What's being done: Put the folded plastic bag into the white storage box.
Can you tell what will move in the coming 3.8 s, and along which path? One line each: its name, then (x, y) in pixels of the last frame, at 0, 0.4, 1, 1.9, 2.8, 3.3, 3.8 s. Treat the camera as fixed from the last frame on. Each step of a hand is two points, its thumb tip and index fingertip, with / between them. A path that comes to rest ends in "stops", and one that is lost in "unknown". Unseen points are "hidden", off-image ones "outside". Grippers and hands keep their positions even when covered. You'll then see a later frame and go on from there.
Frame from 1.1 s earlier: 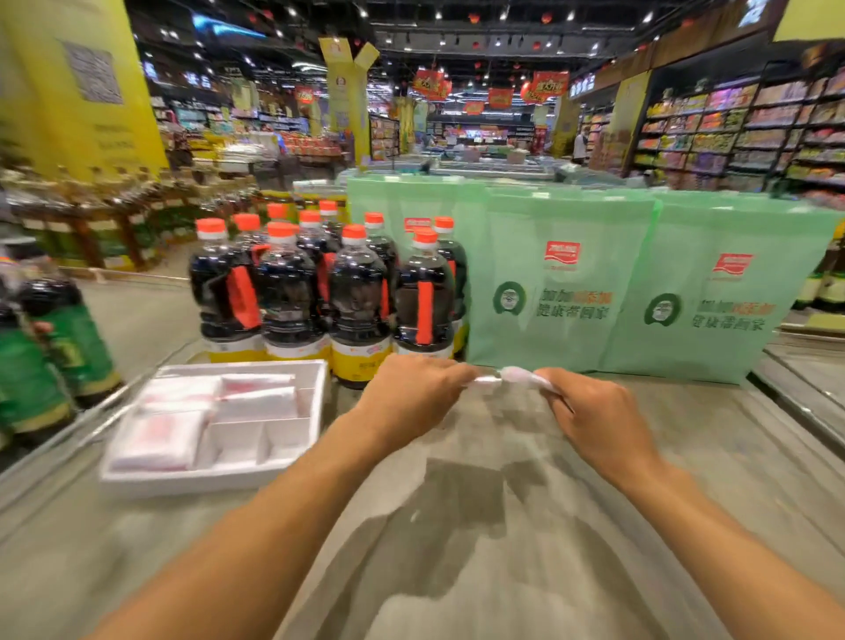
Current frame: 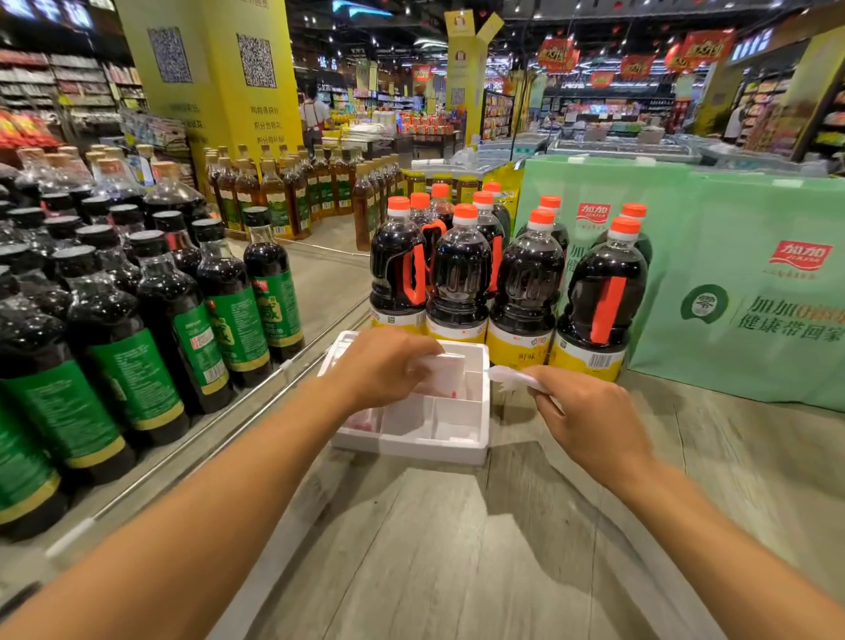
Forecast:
folded white plastic bag: (516, 379) (515, 386) (507, 391) (417, 363) (415, 371) stops
left hand: (426, 369)/(440, 353) (425, 380)/(436, 361) (433, 378)/(444, 329) (364, 416)/(350, 347) (366, 419)/(351, 350) stops
right hand: (540, 395)/(527, 385) (538, 400)/(525, 388) (527, 402)/(514, 389) (432, 363)/(416, 335) (428, 385)/(414, 347) (434, 388)/(415, 354) (435, 391)/(431, 350)

